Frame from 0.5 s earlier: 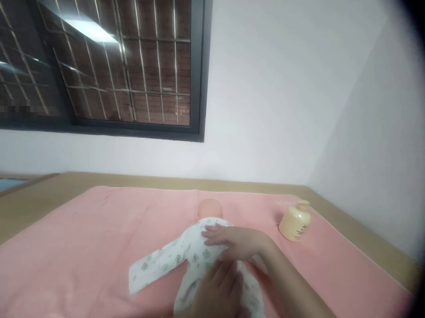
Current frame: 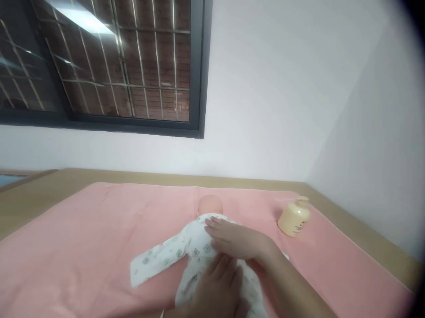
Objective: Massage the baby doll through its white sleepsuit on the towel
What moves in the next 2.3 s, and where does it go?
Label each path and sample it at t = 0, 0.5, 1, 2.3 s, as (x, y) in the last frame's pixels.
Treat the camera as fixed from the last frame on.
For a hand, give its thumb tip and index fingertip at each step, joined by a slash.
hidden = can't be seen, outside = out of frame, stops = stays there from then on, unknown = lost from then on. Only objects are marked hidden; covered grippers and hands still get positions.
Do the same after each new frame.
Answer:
right hand: (214, 243)/(204, 237) (211, 238)/(199, 227) (200, 243)/(189, 243) (200, 250)/(192, 247)

